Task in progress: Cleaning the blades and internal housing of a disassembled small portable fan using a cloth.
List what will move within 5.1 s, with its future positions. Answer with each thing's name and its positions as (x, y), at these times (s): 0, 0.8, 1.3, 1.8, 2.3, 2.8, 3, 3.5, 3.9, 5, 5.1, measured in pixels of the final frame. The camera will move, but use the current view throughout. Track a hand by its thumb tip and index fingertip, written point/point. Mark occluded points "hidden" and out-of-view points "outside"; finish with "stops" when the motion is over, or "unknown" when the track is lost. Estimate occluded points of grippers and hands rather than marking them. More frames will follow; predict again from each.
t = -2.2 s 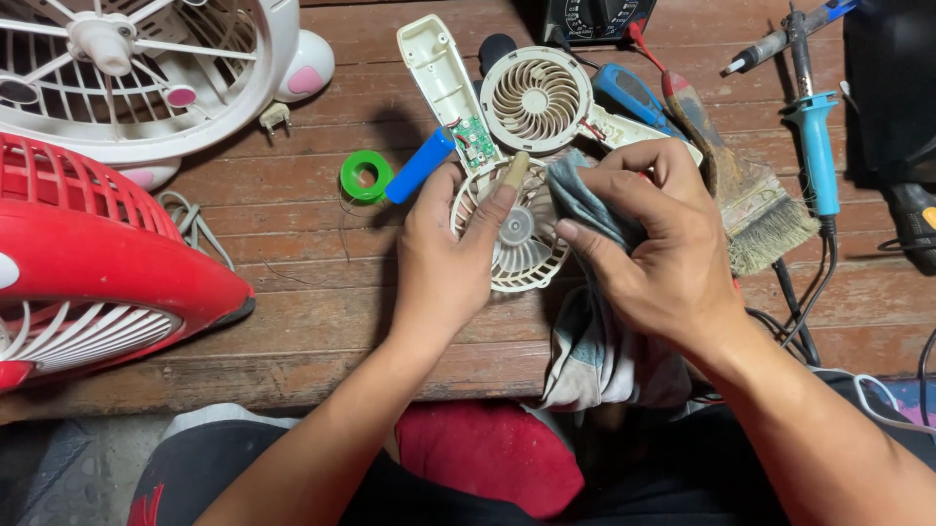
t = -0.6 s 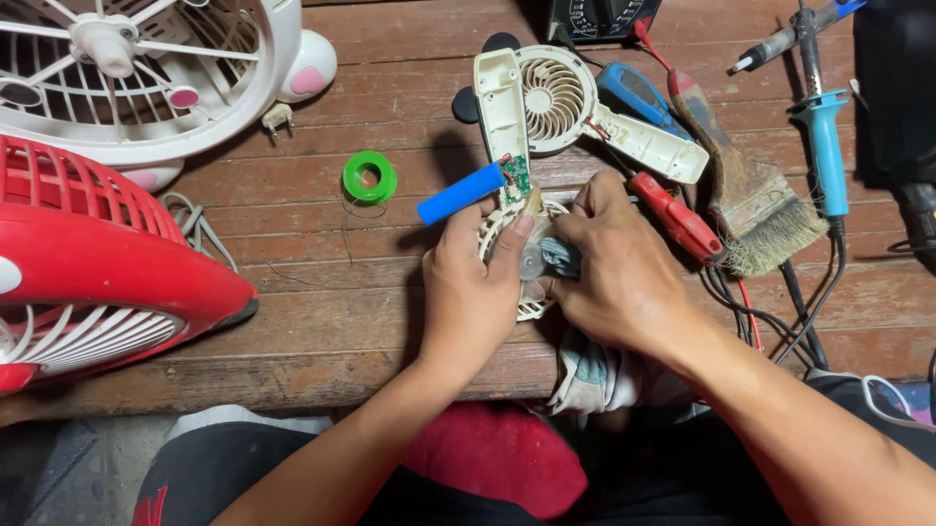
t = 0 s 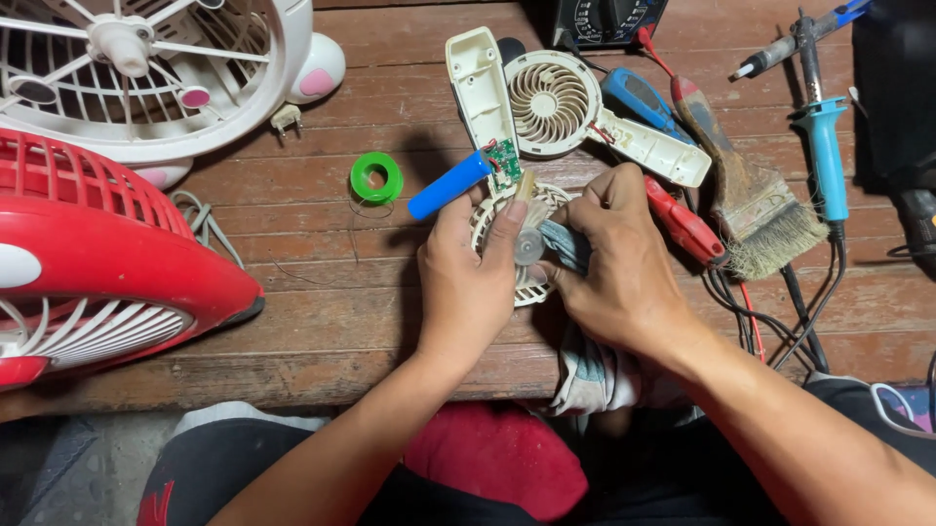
small white fan half with blades, circuit board and blue battery: (522, 222) (520, 226) (508, 220) (506, 214) (512, 216) (505, 211) (502, 211) (497, 208) (498, 209) (521, 201) (522, 203)
blue-grey and white cloth: (592, 351) (589, 352) (585, 345) (581, 352) (586, 345) (589, 349) (612, 303) (640, 272) (641, 293) (604, 337) (603, 336)
left hand: (515, 205)/(503, 188) (512, 208)/(501, 200) (491, 202)/(482, 218) (493, 189)/(477, 186) (498, 195)/(492, 191) (488, 196)/(478, 204) (485, 191)/(476, 218) (483, 188)/(474, 212) (488, 184)/(471, 218) (506, 182)/(499, 169) (513, 188)/(499, 170)
right hand: (535, 260)/(570, 244) (537, 268)/(572, 252) (533, 260)/(551, 240) (527, 252)/(562, 249) (530, 255)/(584, 242) (544, 238)/(549, 233) (609, 185)/(603, 210) (738, 137)/(609, 126) (701, 154)/(671, 191) (564, 249)/(592, 227) (561, 254)/(585, 240)

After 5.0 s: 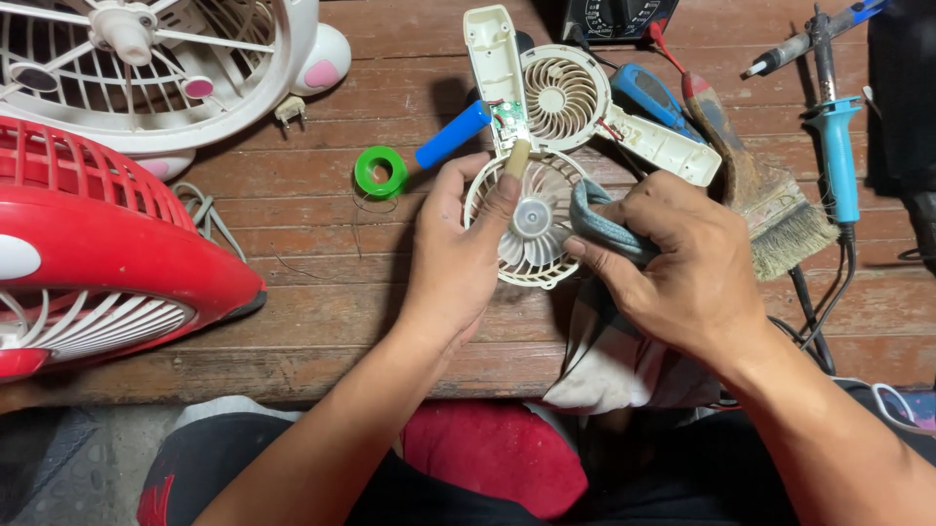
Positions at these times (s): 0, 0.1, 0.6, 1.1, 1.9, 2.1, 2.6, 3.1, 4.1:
small white fan half with blades, circuit board and blue battery: (525, 194) (527, 197) (539, 214) (544, 222) (538, 220) (537, 218) (545, 227) (540, 221) (546, 231)
blue-grey and white cloth: (607, 333) (606, 333) (612, 334) (599, 346) (600, 345) (601, 346) (605, 348) (602, 352) (603, 359)
left hand: (511, 175)/(503, 162) (518, 180)/(503, 162) (538, 198)/(518, 183) (546, 218)/(531, 194) (525, 211)/(511, 198) (523, 206)/(512, 204) (536, 214)/(520, 207) (528, 204)/(516, 206) (533, 212)/(516, 210)
right hand: (569, 243)/(597, 221) (565, 249)/(589, 235) (577, 247)/(587, 189) (572, 255)/(580, 234) (574, 251)/(584, 210) (572, 243)/(579, 195) (558, 263)/(580, 245) (562, 259)/(586, 227) (550, 273)/(593, 256)

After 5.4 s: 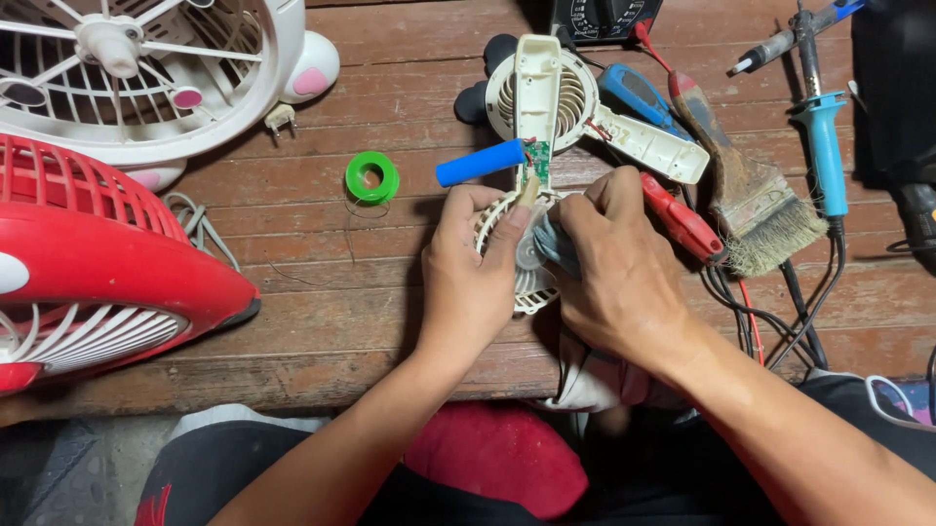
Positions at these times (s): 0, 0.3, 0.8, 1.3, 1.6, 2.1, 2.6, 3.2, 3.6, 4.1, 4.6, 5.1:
small white fan half with blades, circuit board and blue battery: (532, 226) (536, 233) (533, 232) (531, 229) (524, 220) (510, 212) (524, 218) (519, 218) (505, 217) (506, 225) (497, 207) (497, 207)
blue-grey and white cloth: (592, 362) (592, 359) (591, 357) (592, 358) (595, 351) (624, 309) (624, 292) (648, 251) (649, 282) (628, 282) (622, 291) (566, 262)
left hand: (518, 212)/(502, 210) (522, 215)/(506, 212) (518, 213)/(503, 211) (515, 208)/(499, 208) (507, 201)/(497, 211) (489, 188)/(484, 209) (512, 202)/(498, 208) (504, 194)/(493, 207) (498, 192)/(476, 198) (510, 214)/(474, 200) (604, 254)/(600, 217) (471, 130)/(461, 158)
right hand: (552, 257)/(574, 233) (548, 278)/(588, 261) (542, 268)/(585, 260) (544, 263)/(586, 258) (538, 265)/(586, 242) (611, 183)/(602, 195) (649, 167)/(600, 185) (752, 128)/(663, 93) (705, 135)/(674, 99) (663, 151)/(684, 207) (650, 166)/(622, 206) (656, 296)/(647, 290)

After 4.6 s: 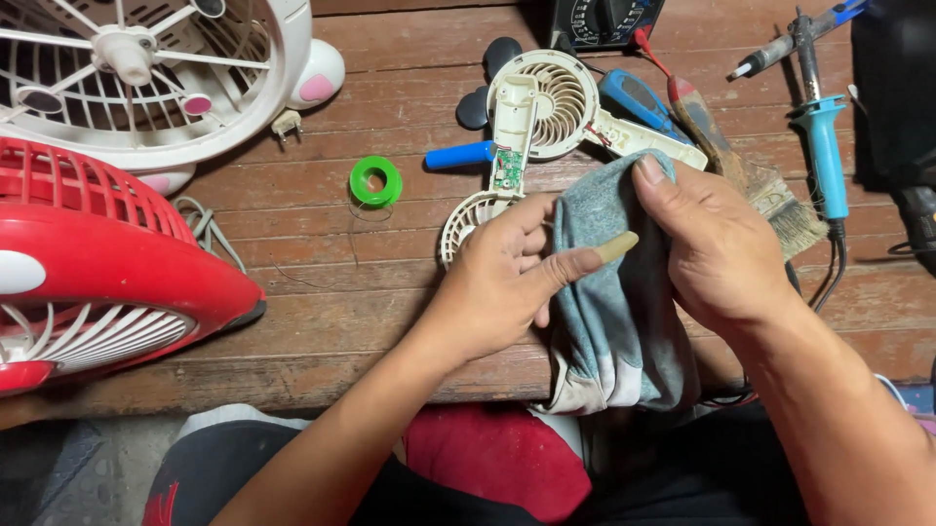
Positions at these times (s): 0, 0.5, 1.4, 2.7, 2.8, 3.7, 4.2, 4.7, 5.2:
small white fan half with blades, circuit board and blue battery: (494, 207) (494, 207) (494, 207) (508, 209) (516, 211) (541, 233) (540, 227) (543, 226) (540, 234)
blue-grey and white cloth: (617, 289) (561, 260) (612, 307) (599, 326) (595, 332) (587, 358) (584, 354) (585, 366) (589, 358)
left hand: (599, 253)/(596, 217) (468, 132)/(459, 159) (459, 198)/(434, 201) (476, 209)/(447, 192) (492, 205)/(463, 190) (533, 235)/(516, 219) (525, 223)/(504, 209) (516, 229)/(497, 213) (520, 232)/(509, 221)
right hand: (644, 166)/(618, 206) (647, 292)/(640, 287) (584, 216)/(588, 148) (568, 238)/(580, 176) (557, 255)/(597, 224) (571, 279)/(592, 263) (554, 260)/(581, 240) (579, 268)/(580, 246) (568, 270)/(592, 256)

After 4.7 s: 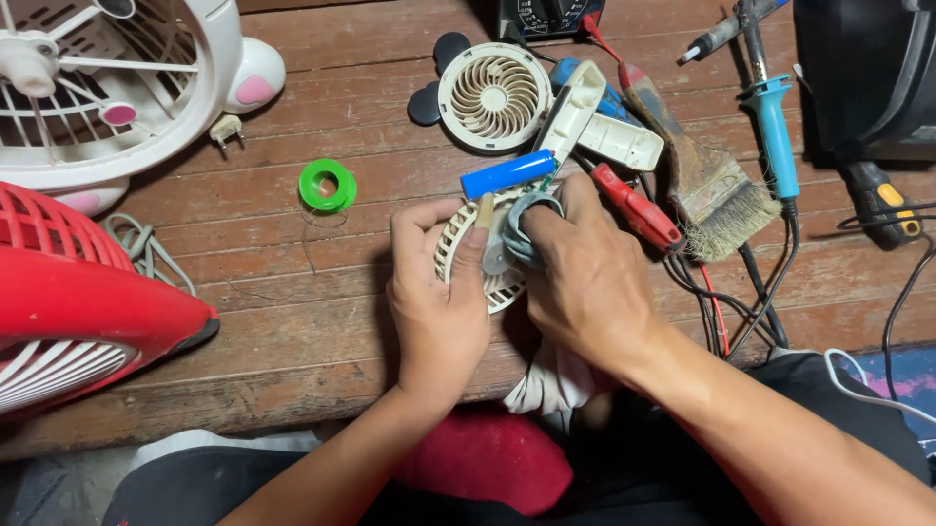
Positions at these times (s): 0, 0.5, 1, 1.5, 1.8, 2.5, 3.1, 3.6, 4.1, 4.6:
small white fan half with blades, circuit board and blue battery: (503, 224) (502, 232) (507, 242) (501, 237) (497, 238) (497, 236) (492, 242) (498, 242) (501, 234) (488, 214)
blue-grey and white cloth: (556, 362) (559, 354) (562, 356) (560, 354) (559, 355) (562, 358) (566, 361) (563, 360) (566, 354) (563, 321)
left hand: (475, 229)/(456, 213) (481, 231)/(470, 221) (493, 236)/(478, 229) (472, 231)/(465, 225) (470, 227)/(463, 221) (464, 224)/(460, 219) (463, 224)/(461, 223) (467, 229)/(461, 223) (464, 220)/(460, 216) (445, 209)/(444, 215)
right hand: (545, 264)/(544, 241) (535, 265)/(557, 251) (529, 277)/(556, 262) (556, 259)/(554, 255) (549, 269)/(549, 262) (558, 275)/(541, 243) (546, 273)/(540, 257) (547, 280)/(546, 263) (519, 264)/(557, 247) (521, 236)/(546, 234)

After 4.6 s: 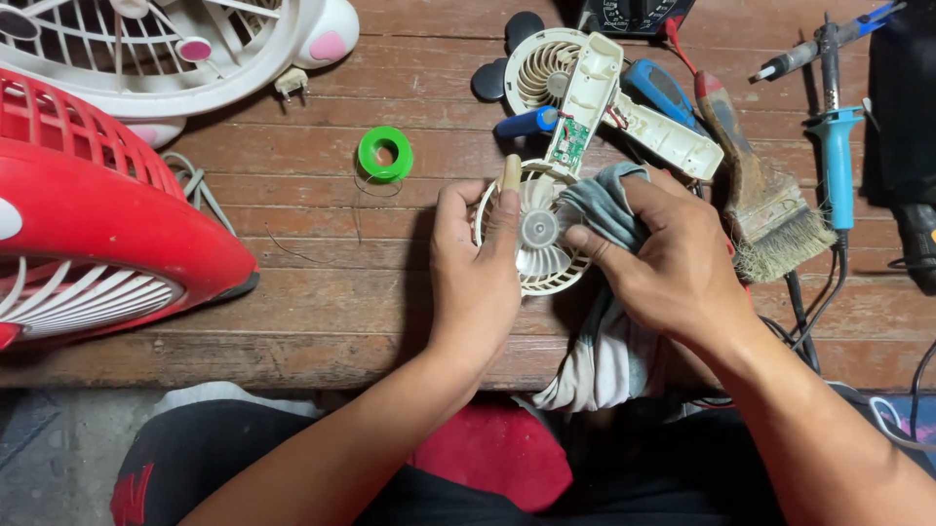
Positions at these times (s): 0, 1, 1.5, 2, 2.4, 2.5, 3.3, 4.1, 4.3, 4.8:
small white fan half with blades, circuit board and blue battery: (547, 205) (556, 224) (551, 211) (552, 215) (552, 216) (553, 217) (534, 190) (541, 195) (550, 200) (545, 206)
blue-grey and white cloth: (607, 321) (600, 347) (599, 349) (594, 352) (595, 354) (594, 353) (616, 304) (608, 329) (606, 330) (597, 336)
left hand: (507, 193)/(501, 200) (533, 217)/(514, 210) (520, 202)/(506, 197) (527, 204)/(512, 201) (525, 203)/(510, 201) (522, 201)/(512, 195) (493, 184)/(482, 184) (494, 197)/(485, 186) (507, 204)/(497, 183) (501, 211)/(493, 190)
right hand: (575, 231)/(601, 232) (576, 245)/(607, 247) (564, 245)/(601, 242) (556, 253)/(604, 244) (557, 243)/(602, 242) (555, 247)/(609, 240) (628, 207)/(613, 202) (587, 228)/(587, 214) (575, 230)/(589, 224) (555, 241)/(602, 242)

